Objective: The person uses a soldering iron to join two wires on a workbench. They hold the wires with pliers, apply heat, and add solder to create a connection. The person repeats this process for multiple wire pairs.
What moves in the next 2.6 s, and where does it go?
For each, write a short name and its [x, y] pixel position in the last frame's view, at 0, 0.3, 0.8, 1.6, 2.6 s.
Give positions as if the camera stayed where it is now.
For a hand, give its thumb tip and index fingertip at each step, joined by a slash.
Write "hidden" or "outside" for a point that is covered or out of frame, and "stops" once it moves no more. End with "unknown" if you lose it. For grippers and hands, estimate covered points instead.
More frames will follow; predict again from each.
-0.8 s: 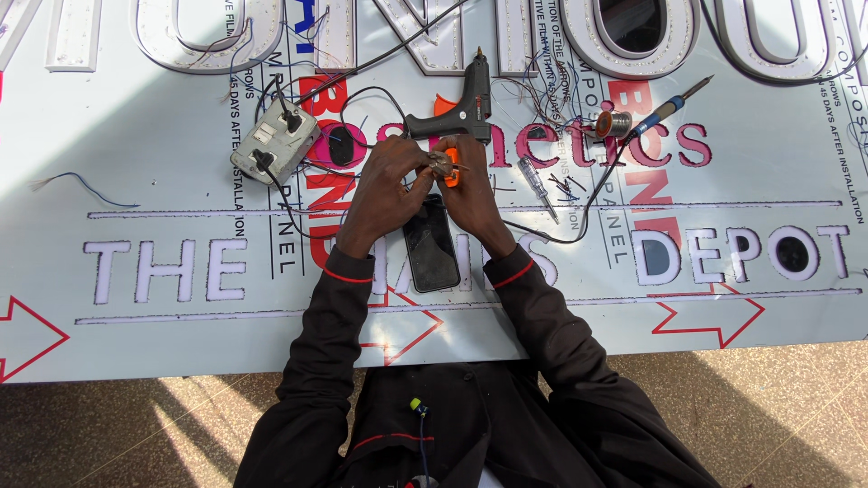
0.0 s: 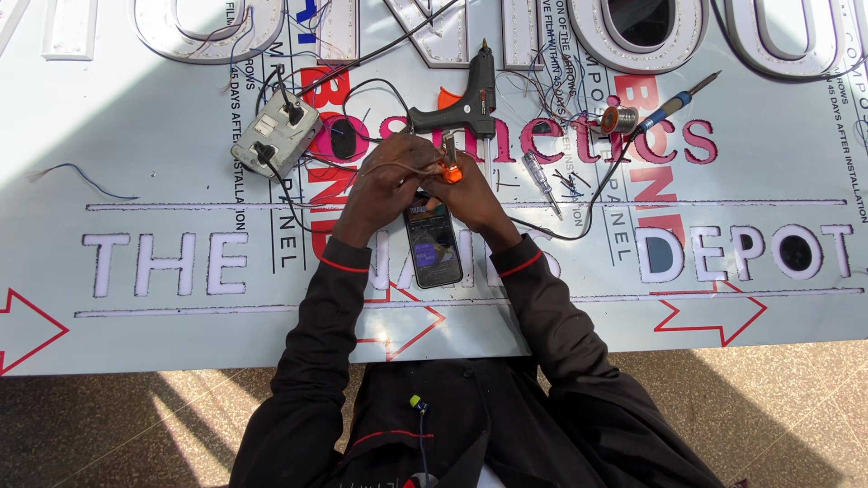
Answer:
orange-handled pliers: [450, 165] [442, 169] [444, 158] [437, 198] [527, 136]
thin red wire: [404, 167] [402, 156] [399, 133] [352, 117] [470, 133]
left hand: [434, 164]/[440, 158] [422, 150]/[432, 155] [407, 115]/[419, 120] [343, 112]/[357, 114] [447, 131]/[457, 120]
right hand: [418, 181]/[418, 167] [412, 183]/[409, 164] [417, 163]/[425, 152] [442, 208]/[427, 189] [495, 137]/[496, 128]

